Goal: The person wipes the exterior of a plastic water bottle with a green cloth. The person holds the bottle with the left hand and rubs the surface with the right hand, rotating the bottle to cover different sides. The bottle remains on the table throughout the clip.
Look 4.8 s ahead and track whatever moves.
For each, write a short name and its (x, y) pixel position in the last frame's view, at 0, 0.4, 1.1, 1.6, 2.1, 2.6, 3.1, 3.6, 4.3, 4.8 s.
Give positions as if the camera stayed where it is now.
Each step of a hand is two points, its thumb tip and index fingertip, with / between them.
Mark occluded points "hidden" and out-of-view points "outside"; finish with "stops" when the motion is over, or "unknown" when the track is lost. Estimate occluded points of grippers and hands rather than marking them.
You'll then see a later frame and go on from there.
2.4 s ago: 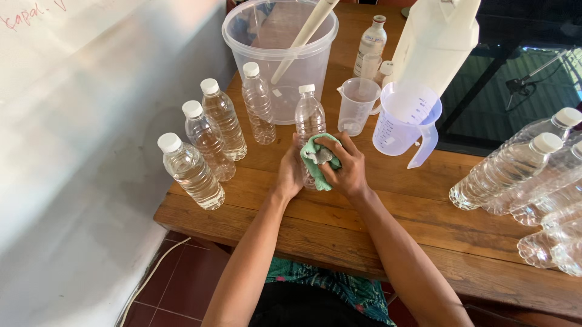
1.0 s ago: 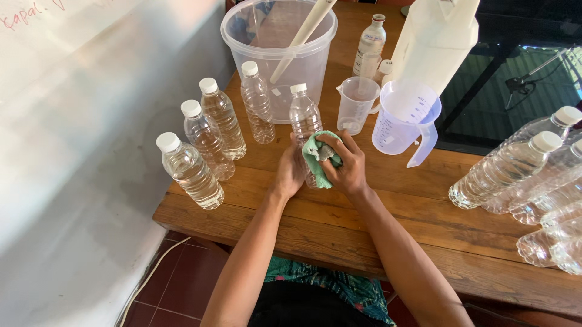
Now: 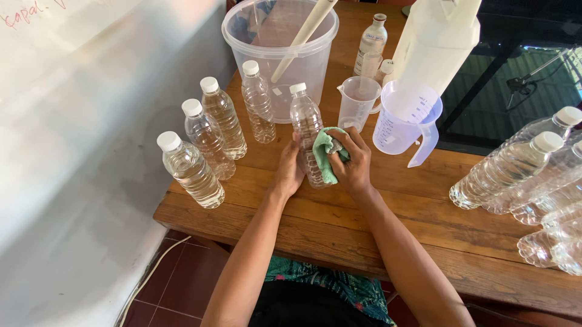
left hand: (299, 133)/(313, 131) (291, 131)/(316, 128) (289, 133)/(312, 128) (293, 135)/(309, 133) (310, 138)/(317, 139) (311, 137)/(311, 125) (283, 131)/(318, 126) (306, 135)/(310, 132) (307, 135)/(314, 127) (316, 138)/(317, 127)

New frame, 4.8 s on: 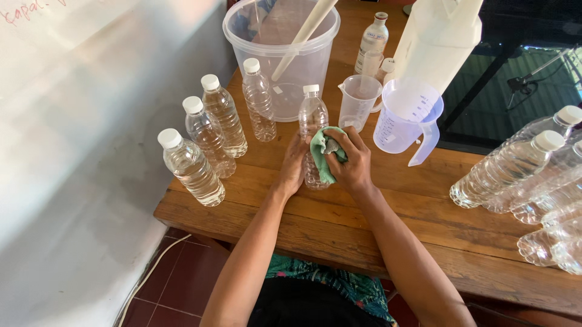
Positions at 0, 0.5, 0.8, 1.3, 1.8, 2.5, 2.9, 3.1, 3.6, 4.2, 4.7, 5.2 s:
clear plastic bottle with white cap: (315, 136) (315, 136) (313, 136) (307, 140) (309, 134) (302, 136) (304, 134) (304, 136) (304, 136) (302, 127) (308, 128) (308, 130)
green cloth: (326, 152) (324, 152) (325, 153) (324, 156) (311, 161) (310, 164) (314, 162) (313, 164) (314, 164) (318, 159) (324, 161) (325, 160)
left hand: (316, 137)/(318, 126) (307, 135)/(322, 130) (301, 138)/(316, 133) (302, 137)/(316, 136) (295, 129)/(314, 130) (289, 131)/(318, 137) (297, 127)/(311, 128) (297, 130)/(305, 129) (295, 128)/(308, 128) (290, 127)/(306, 125) (296, 131)/(313, 129) (299, 136)/(310, 131)
right hand: (330, 147)/(324, 132) (329, 148)/(322, 132) (329, 149)/(325, 132) (326, 150)/(322, 133) (312, 161)/(307, 143) (310, 164)/(306, 151) (315, 159)/(310, 147) (313, 163)/(309, 150) (313, 162)/(311, 149) (308, 150)/(321, 134) (318, 142)/(325, 136) (312, 149)/(323, 137)

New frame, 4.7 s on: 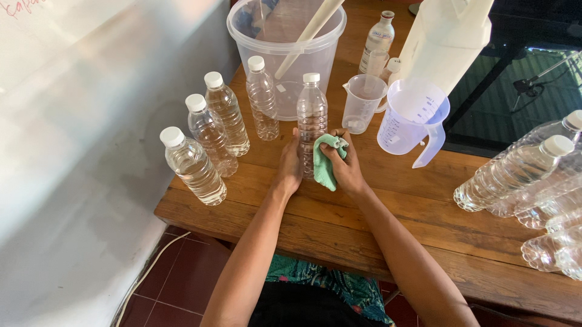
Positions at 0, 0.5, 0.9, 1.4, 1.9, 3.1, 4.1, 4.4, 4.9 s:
clear plastic bottle with white cap: (312, 126) (312, 128) (312, 125) (313, 133) (324, 141) (312, 138) (322, 149) (314, 145) (317, 146)
green cloth: (327, 160) (328, 159) (333, 153) (338, 149) (342, 147) (317, 166) (346, 143) (334, 159) (340, 156)
left hand: (299, 130)/(316, 127) (303, 134)/(313, 130) (317, 139)/(321, 130) (324, 146)/(327, 138) (327, 154)/(331, 150) (308, 138)/(320, 130) (318, 140)/(326, 137) (314, 128)/(318, 124) (306, 132)/(330, 137)
right hand: (322, 141)/(328, 135) (316, 148)/(327, 136) (328, 136)/(334, 138) (331, 135)/(337, 132) (341, 140)/(341, 131) (315, 168)/(315, 150) (328, 129)/(338, 129) (310, 153)/(324, 138) (317, 148)/(330, 138)

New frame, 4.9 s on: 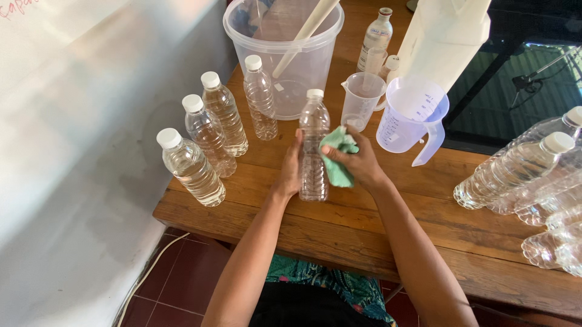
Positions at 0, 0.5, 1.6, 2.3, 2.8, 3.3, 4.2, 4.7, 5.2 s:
clear plastic bottle with white cap: (315, 145) (314, 137) (321, 143) (306, 138) (313, 142) (310, 141) (314, 140) (305, 138) (296, 135)
green cloth: (338, 155) (335, 157) (337, 152) (325, 146) (329, 148) (323, 148) (340, 137) (339, 148) (330, 147)
left hand: (304, 132)/(328, 136) (307, 130)/(322, 135) (332, 150)/(328, 134) (320, 147)/(319, 138) (325, 152)/(325, 144) (319, 139)/(329, 135) (340, 162)/(323, 127) (323, 150)/(315, 132) (307, 144)/(302, 130)
right hand: (315, 148)/(328, 138) (312, 147)/(323, 140) (319, 137)/(334, 127) (331, 132)/(337, 127) (335, 136)/(349, 122) (328, 136)/(324, 115) (327, 133)/(348, 112) (330, 130)/(338, 127) (338, 150)/(332, 127)

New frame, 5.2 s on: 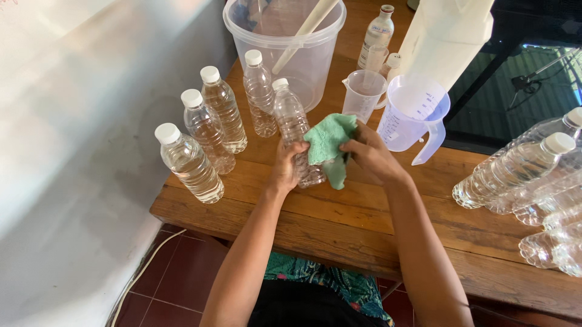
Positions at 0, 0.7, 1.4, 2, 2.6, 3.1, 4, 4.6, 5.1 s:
clear plastic bottle with white cap: (296, 133) (295, 134) (313, 137) (312, 139) (311, 137) (317, 138) (313, 136) (325, 134) (314, 139)
green cloth: (330, 145) (328, 145) (356, 125) (347, 129) (332, 133) (330, 135) (324, 139) (327, 139) (336, 135)
left hand: (307, 142)/(302, 127) (315, 142)/(306, 129) (333, 150)/(321, 128) (333, 155)/(324, 131) (329, 137)/(323, 123) (325, 134)/(328, 119) (313, 136)/(325, 133) (309, 136)/(327, 139) (323, 128)/(321, 124)
right hand: (339, 148)/(333, 124) (331, 147)/(330, 134) (352, 126)/(365, 115) (351, 127)/(358, 122) (332, 141)/(333, 124) (322, 143)/(332, 137) (322, 147)/(319, 132) (326, 148)/(321, 133) (336, 142)/(336, 126)

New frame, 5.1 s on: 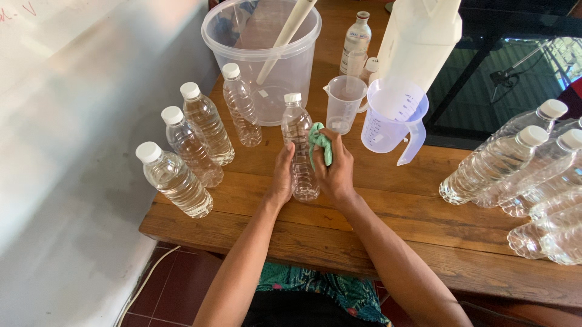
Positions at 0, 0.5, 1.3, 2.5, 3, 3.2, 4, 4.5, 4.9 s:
green cloth: (320, 142) (305, 149) (320, 144) (316, 145) (307, 150) (320, 144) (317, 144) (315, 147) (306, 152)
left hand: (306, 135)/(306, 132) (284, 140)/(295, 132) (304, 141)/(303, 133) (300, 143)/(305, 139) (292, 136)/(296, 130) (296, 138)/(309, 130) (295, 142)/(304, 136) (287, 139)/(306, 148) (299, 140)/(314, 146)
right hand: (321, 148)/(319, 133) (299, 159)/(299, 143) (311, 149)/(316, 133) (309, 151)/(313, 132) (300, 159)/(302, 140) (317, 150)/(319, 133) (316, 150)/(317, 133) (308, 153)/(310, 136) (302, 162)/(299, 142)

